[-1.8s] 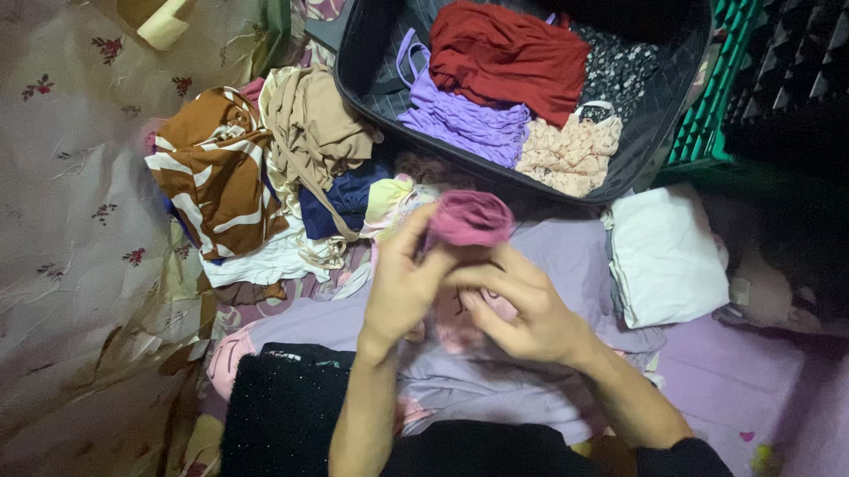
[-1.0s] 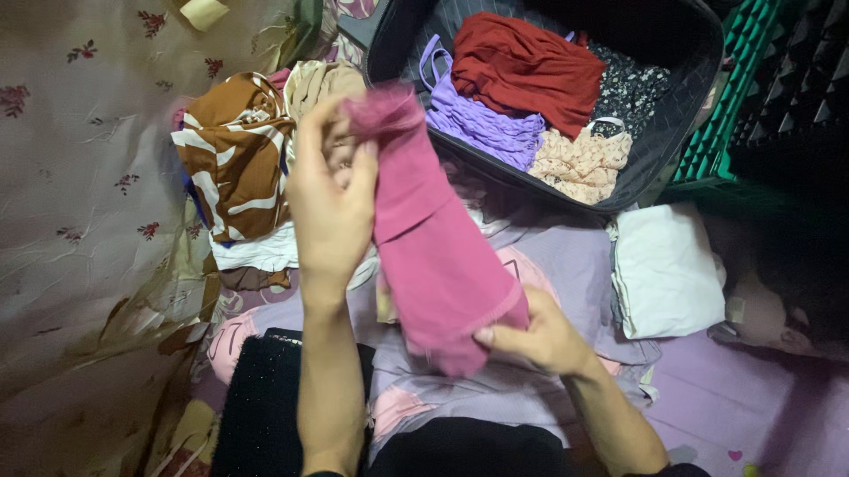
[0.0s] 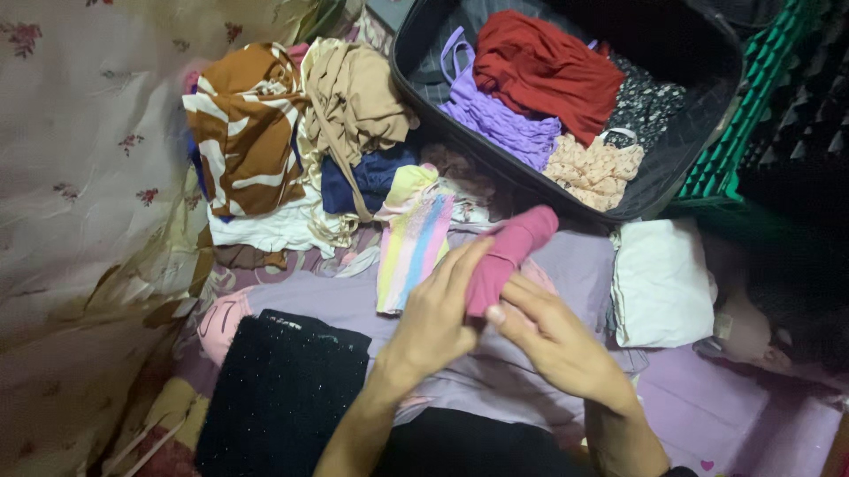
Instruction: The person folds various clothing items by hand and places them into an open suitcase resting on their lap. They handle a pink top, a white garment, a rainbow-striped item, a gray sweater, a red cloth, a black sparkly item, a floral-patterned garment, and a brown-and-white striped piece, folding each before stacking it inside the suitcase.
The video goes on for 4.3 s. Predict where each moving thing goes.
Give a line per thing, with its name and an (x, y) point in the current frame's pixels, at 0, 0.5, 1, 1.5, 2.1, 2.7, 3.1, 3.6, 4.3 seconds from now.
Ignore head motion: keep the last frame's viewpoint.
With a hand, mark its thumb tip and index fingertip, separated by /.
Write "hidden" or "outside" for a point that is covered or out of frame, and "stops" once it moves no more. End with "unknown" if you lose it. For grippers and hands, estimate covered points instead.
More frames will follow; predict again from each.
pink top: (504, 258) (438, 225) (488, 247) (503, 246) (541, 234) (619, 160) (658, 104) (650, 103) (650, 106)
left hand: (477, 312)/(483, 245) (421, 277)/(441, 216) (454, 313)/(473, 272) (474, 312)/(452, 221) (530, 238)/(536, 232) (524, 200)/(521, 160) (510, 212)/(523, 172) stops
right hand: (492, 314)/(474, 287) (468, 287)/(450, 277) (523, 228)/(502, 214) (511, 260)/(491, 243) (543, 278)/(553, 227) (634, 181)/(641, 154) (681, 119)/(704, 97) (620, 130)/(660, 87) (638, 130)/(660, 120)

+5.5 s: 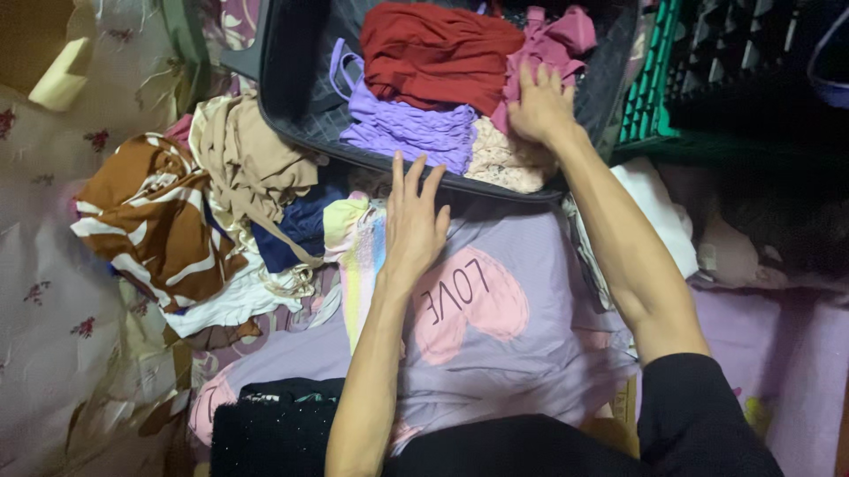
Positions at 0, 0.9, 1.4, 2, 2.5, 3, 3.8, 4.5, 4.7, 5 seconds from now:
pink top: (547, 56) (533, 79) stops
folded white garment: (650, 219) (623, 231) (619, 233) (604, 257) (520, 346) (492, 341) (525, 307) (449, 317) (467, 311) (486, 274)
left hand: (446, 211)/(440, 166) (446, 216)/(440, 170) (444, 217)/(439, 170) (497, 254)/(482, 221) (419, 289)/(475, 257) (454, 349)/(476, 306) (443, 299)/(427, 265) (393, 299)/(438, 264) (416, 297)/(456, 268) (422, 273)/(424, 235)
right hand: (508, 104)/(525, 60) (631, 241)/(690, 224) (639, 247)/(676, 238) (622, 273)/(623, 249) (576, 363)/(549, 342) (568, 273)/(533, 271) (549, 332)/(538, 281) (525, 317)/(482, 276) (509, 314)/(490, 271) (535, 269)/(520, 224)

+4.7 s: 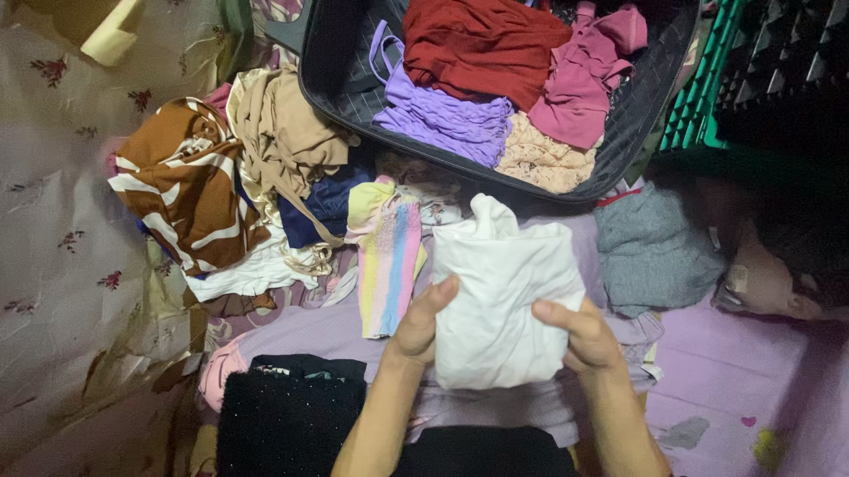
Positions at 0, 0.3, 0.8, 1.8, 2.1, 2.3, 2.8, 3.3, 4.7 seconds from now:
folded white garment: (504, 299) (530, 265) (468, 36) (371, 37) (374, 37) (366, 36) (376, 48) (393, 68) (393, 68)
pastel rainbow-striped top: (387, 257) (387, 257) (387, 257) (387, 257) (387, 257) (387, 257) (387, 257) (388, 244) (444, 296)
left hand: (453, 279)/(493, 257) (460, 257)/(463, 220) (491, 192)/(462, 113) (445, 101)/(418, 71) (439, 126)/(419, 87) (428, 117)/(407, 93) (421, 115)/(393, 97) (392, 218)/(393, 203) (379, 270)/(404, 237)
right hand: (541, 310)/(524, 265) (576, 267)/(563, 221) (509, 25)/(493, 6) (393, 1)/outside (400, 56)/(398, 20) (401, 53)/outside (400, 62)/(400, 9) (445, 163)/(444, 137) (490, 334)/(458, 325)

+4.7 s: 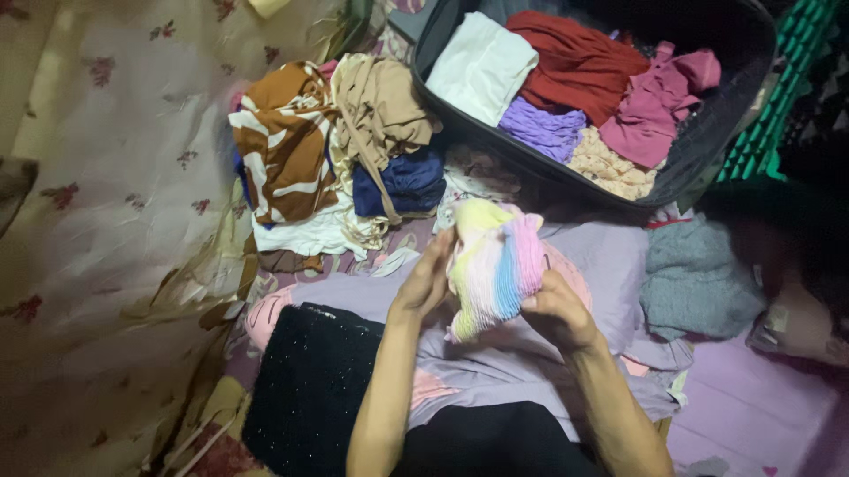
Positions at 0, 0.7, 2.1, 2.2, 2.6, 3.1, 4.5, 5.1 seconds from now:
pastel rainbow-striped top: (494, 269) (511, 293) (520, 254) (515, 265) (519, 273) (480, 229) (675, 140) (624, 151)
left hand: (440, 232)/(461, 215) (471, 276)/(477, 254) (472, 272)/(481, 212) (484, 273)/(493, 220) (493, 266)/(499, 241) (473, 250)/(477, 224) (651, 129)/(651, 137) (586, 136)/(560, 115)
right hand: (536, 304)/(506, 293) (580, 325)/(534, 245) (526, 294)/(512, 265) (522, 305)/(506, 282) (528, 276)/(518, 254) (557, 251)/(525, 232) (734, 192)/(756, 170) (625, 193)/(628, 179)

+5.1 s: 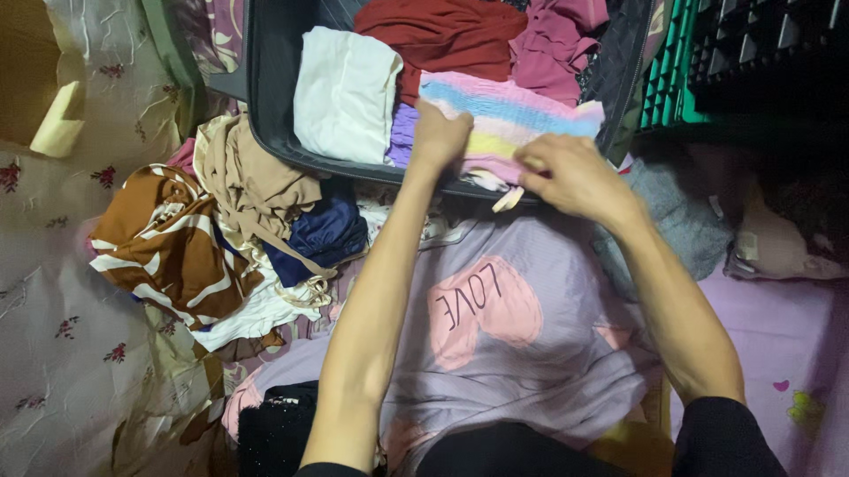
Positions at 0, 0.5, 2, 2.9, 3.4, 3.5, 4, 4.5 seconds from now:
pastel rainbow-striped top: (507, 127) (517, 124) (499, 138) stops
gray knit garment: (677, 219) (677, 219) (677, 219) (677, 219) (634, 232) (635, 231) (624, 233) (636, 244)
left hand: (468, 117)/(435, 101) (489, 144)/(498, 114) (478, 149)/(479, 135) (495, 171)/(481, 172) (489, 184)/(487, 183) (476, 192)/(479, 188) (448, 270)/(458, 265) (461, 294)/(470, 288)
right hand: (519, 179)/(519, 160) (512, 185)/(511, 170) (516, 187)/(536, 179) (620, 193)/(621, 181) (651, 219)/(707, 199) (656, 214)/(700, 205) (651, 210)/(695, 184) (676, 208)/(696, 196)

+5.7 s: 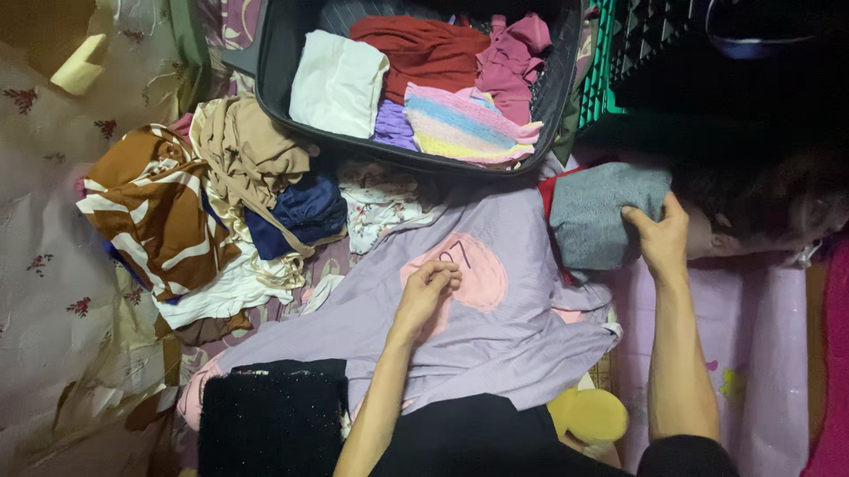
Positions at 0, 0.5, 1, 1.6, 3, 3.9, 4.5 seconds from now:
gray knit garment: (605, 216) (542, 214) (408, 244) (359, 343) (289, 263) (173, 344) (196, 316)
left hand: (447, 274)/(456, 272) (480, 241)/(477, 217) (381, 254)/(374, 224) (350, 419)/(351, 365) (372, 384)/(355, 326) (201, 369)/(205, 347) (110, 369)/(134, 342)
right hand: (625, 211)/(635, 192) (579, 222)/(587, 177) (483, 253)/(483, 226) (403, 346)/(385, 325) (334, 167)/(311, 167) (270, 287)/(257, 274) (381, 250)/(362, 229)

